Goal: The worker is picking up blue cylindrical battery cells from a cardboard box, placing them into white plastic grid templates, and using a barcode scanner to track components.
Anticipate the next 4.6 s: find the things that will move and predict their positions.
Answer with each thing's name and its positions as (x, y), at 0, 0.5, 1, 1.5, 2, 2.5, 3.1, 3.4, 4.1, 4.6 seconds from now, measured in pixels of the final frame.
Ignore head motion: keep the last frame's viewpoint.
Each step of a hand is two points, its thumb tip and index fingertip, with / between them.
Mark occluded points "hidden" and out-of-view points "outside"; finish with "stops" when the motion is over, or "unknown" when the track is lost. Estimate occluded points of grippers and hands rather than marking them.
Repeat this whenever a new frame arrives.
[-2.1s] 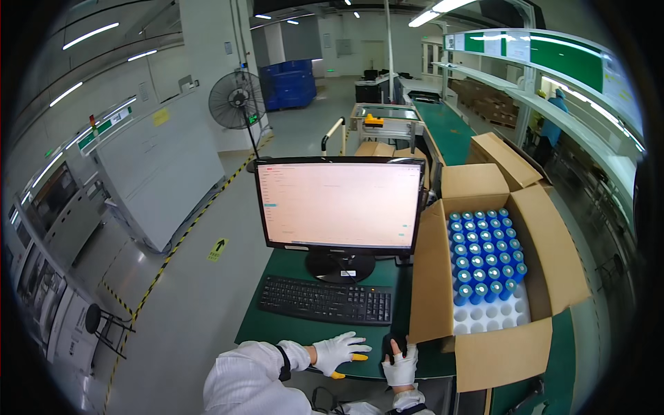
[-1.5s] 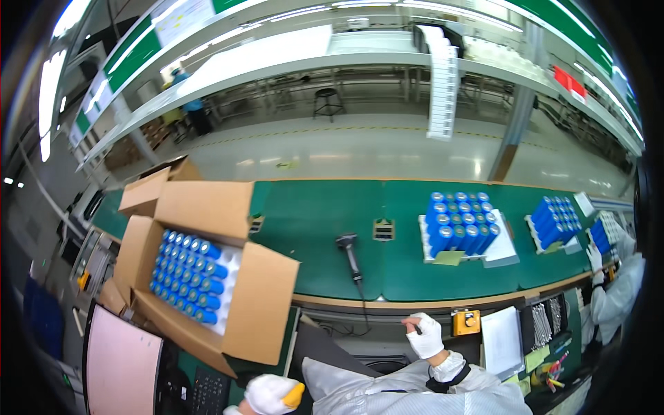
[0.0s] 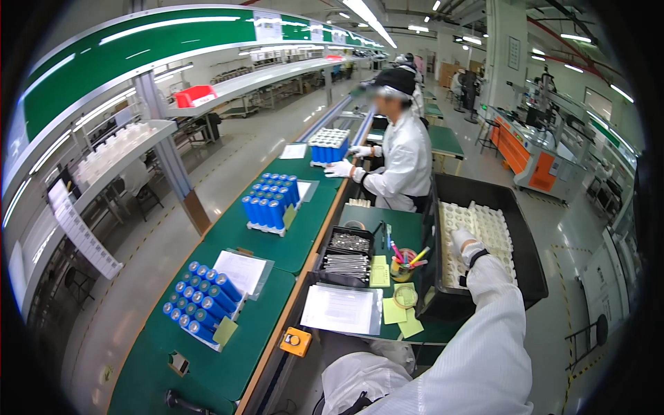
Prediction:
white plastic grid template: hidden (463, 193) (226, 375) (190, 409) (191, 410) (191, 407) (191, 410) (198, 408) (217, 412) outside
left hand: outside outside outside/(193, 414) outside outside outside outside outside outside outside
right hand: (457, 246)/(455, 238) (465, 216)/(469, 207) (299, 370)/(278, 375) (217, 356)/(210, 353) (225, 376)/(222, 376) (219, 368)/(215, 372) (218, 368)/(217, 373) (227, 359)/(224, 366) (230, 331)/(229, 366) (210, 405)/(203, 399)

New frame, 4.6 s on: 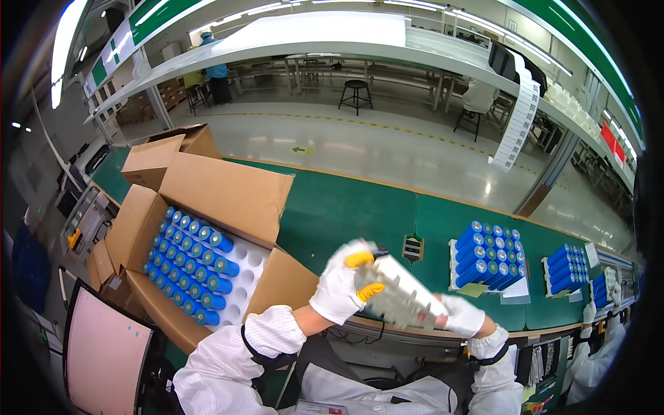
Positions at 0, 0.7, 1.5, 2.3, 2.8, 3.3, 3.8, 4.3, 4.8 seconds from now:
white plastic grid template: (399, 294) (325, 236) (335, 237) (332, 236) (341, 241) stops
black handheld barcode scanner: (379, 262) (379, 262) (387, 262) (398, 262) (398, 259) (390, 258) (396, 266) stops
left hand: (386, 283)/(373, 254) (381, 326)/(391, 318) (363, 324)/(377, 316) (353, 278)/(352, 261) (359, 282)/(356, 267) (277, 234)/(300, 238) (302, 242)/(299, 236) (309, 263)/(303, 266) (318, 267)/(309, 267)
right hand: (434, 323)/(418, 302) (326, 263)/(325, 243) (374, 291)/(380, 265) (381, 286)/(387, 265) (380, 284)/(386, 263) (369, 278)/(385, 257) (427, 327)/(438, 306) (392, 358)/(388, 359) (387, 370)/(383, 370)

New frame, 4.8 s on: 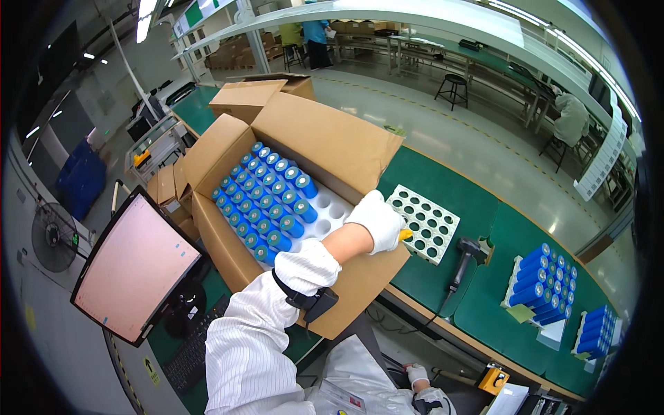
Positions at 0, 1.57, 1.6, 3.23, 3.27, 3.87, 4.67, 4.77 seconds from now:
left hand: (395, 237)/(386, 234) (399, 195)/(402, 194) (401, 197)/(402, 197) (373, 224)/(371, 219) (372, 222)/(370, 217) (380, 228)/(378, 223) (373, 232)/(374, 225) (374, 229)/(372, 224)
right hand: (405, 368)/(402, 367) (401, 368)/(403, 374) (401, 368)/(403, 373) (394, 368)/(395, 375) (394, 368)/(395, 375) (399, 365)/(399, 369) (483, 376)/(488, 372) (473, 387)/(479, 382)

